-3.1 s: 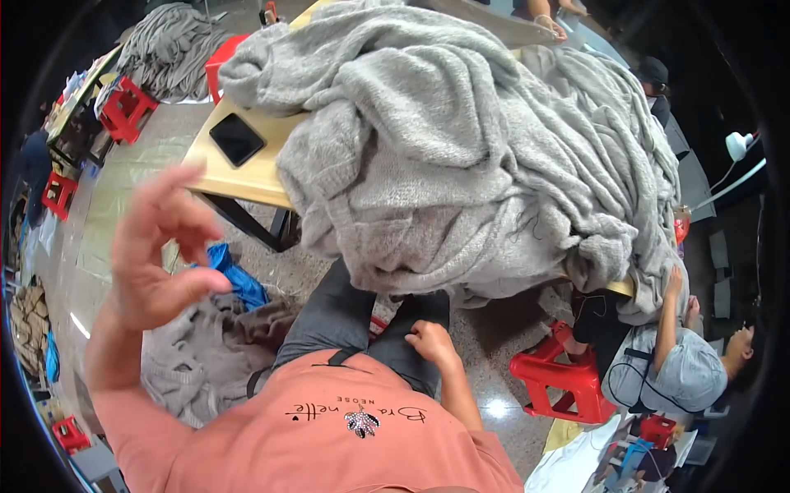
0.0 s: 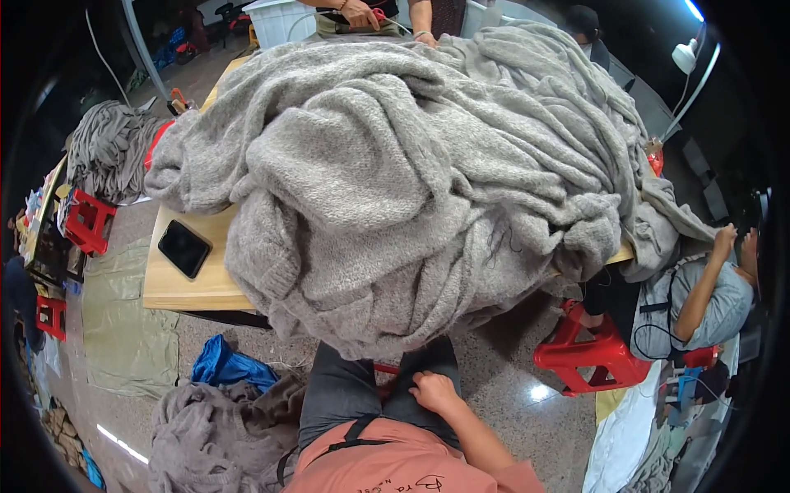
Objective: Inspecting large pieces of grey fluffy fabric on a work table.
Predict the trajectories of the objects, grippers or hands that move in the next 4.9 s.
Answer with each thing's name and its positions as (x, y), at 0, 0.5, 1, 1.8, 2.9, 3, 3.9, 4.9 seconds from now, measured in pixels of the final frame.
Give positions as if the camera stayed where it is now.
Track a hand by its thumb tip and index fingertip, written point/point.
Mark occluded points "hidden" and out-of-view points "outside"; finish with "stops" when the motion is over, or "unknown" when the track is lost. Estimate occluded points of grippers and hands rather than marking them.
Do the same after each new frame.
grey fluffy knit cardigan: (349, 154) (349, 154) (349, 154) (476, 190) (359, 220) (359, 219) (332, 212) (366, 396)
right hand: (413, 391)/(418, 383) (411, 389)/(415, 381) (409, 384)/(415, 378) (416, 378)/(416, 372) (453, 335)/(453, 311) (444, 334)/(451, 311) (446, 399)/(457, 372) (497, 383)/(507, 362)

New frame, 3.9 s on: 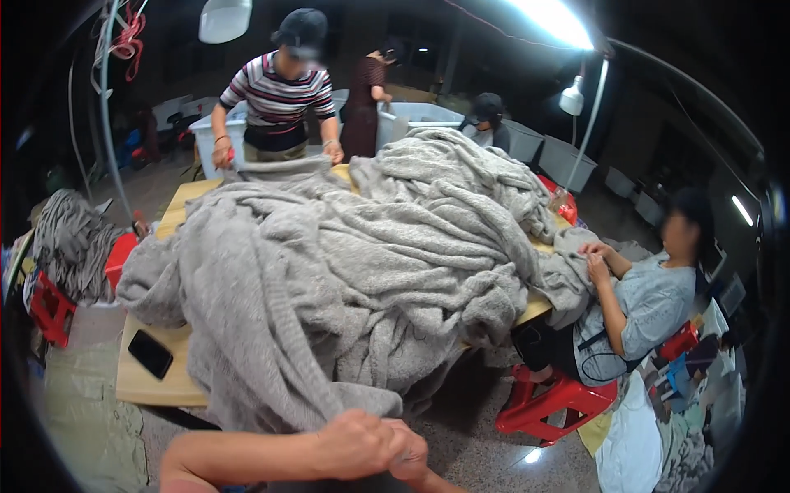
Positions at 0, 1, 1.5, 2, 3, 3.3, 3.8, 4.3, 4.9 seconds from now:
grey fluffy knit cardigan: (265, 327) (320, 469) (290, 471) (324, 457) (338, 474) (344, 477) (325, 463) (302, 463) (301, 460)
left hand: (386, 449)/(383, 442) (347, 463)/(337, 451) (359, 489)/(358, 477) (280, 470)/(272, 459) (278, 478)/(274, 472) (275, 486)/(264, 470) (336, 477)/(337, 468) (346, 470)/(345, 463) (346, 463)/(343, 460)
right hand: (376, 460)/(379, 438) (425, 445)/(430, 427) (376, 462)/(368, 457) (379, 469)/(379, 457) (379, 465)/(373, 452) (412, 455)/(406, 452) (364, 486)/(358, 445) (347, 465)/(339, 464) (341, 458)/(336, 459)

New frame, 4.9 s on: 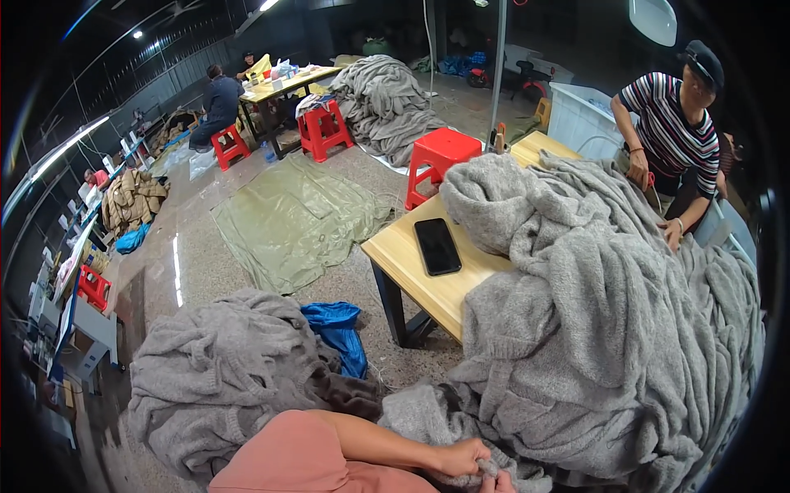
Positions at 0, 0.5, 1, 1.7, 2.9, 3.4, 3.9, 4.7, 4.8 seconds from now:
grey fluffy knit cardigan: (442, 426) (443, 421) (461, 443) (442, 427) (444, 427) (443, 425) (440, 423) (483, 444) (492, 446)
left hand: (481, 474)/(482, 469) (493, 460)/(489, 462) (486, 413)/(491, 411) (497, 486)/(494, 484) (499, 467)/(495, 472) (491, 471)/(493, 471) (478, 470)/(488, 467) (470, 457)/(485, 458) (477, 457)/(493, 459)
right hand: (489, 471)/(485, 468) (496, 482)/(504, 473) outside (489, 489)/(496, 486) (491, 480)/(497, 474) (493, 478)/(495, 473) (486, 477)/(487, 473) (490, 471)/(493, 470) (489, 478)/(491, 475)

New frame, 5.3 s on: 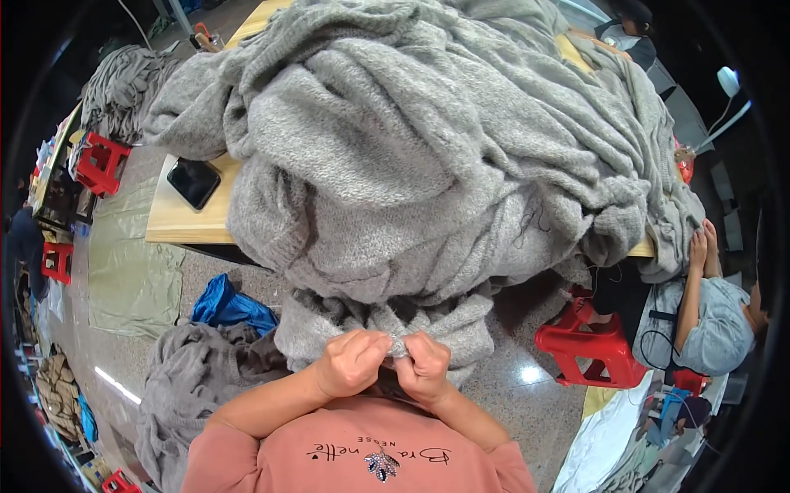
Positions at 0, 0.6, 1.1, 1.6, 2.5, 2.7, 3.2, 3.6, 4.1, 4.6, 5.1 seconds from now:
grey fluffy knit cardigan: (385, 323) (400, 326) (395, 336) (393, 329) (393, 333) (396, 330) (397, 331) (395, 329) (395, 329) (416, 341) (446, 333)
left hand: (371, 349)/(386, 341) (377, 334)/(382, 328) (375, 341)/(377, 336) (396, 357)/(394, 357) (384, 360)/(386, 352) (388, 353)/(389, 348) (392, 357)/(392, 352) (397, 366)/(396, 365) (401, 368)/(405, 366) (385, 324)/(391, 323) (447, 298)/(451, 298)
right hand: (402, 351)/(403, 348) (424, 334)/(426, 328) (446, 334)/(450, 318) (399, 350)/(399, 351) (399, 354)/(400, 357) (400, 360)/(398, 362) (407, 348)/(405, 352) (396, 354)/(397, 357) (392, 352)/(395, 351) (468, 355)/(468, 338) (519, 357)/(525, 336)

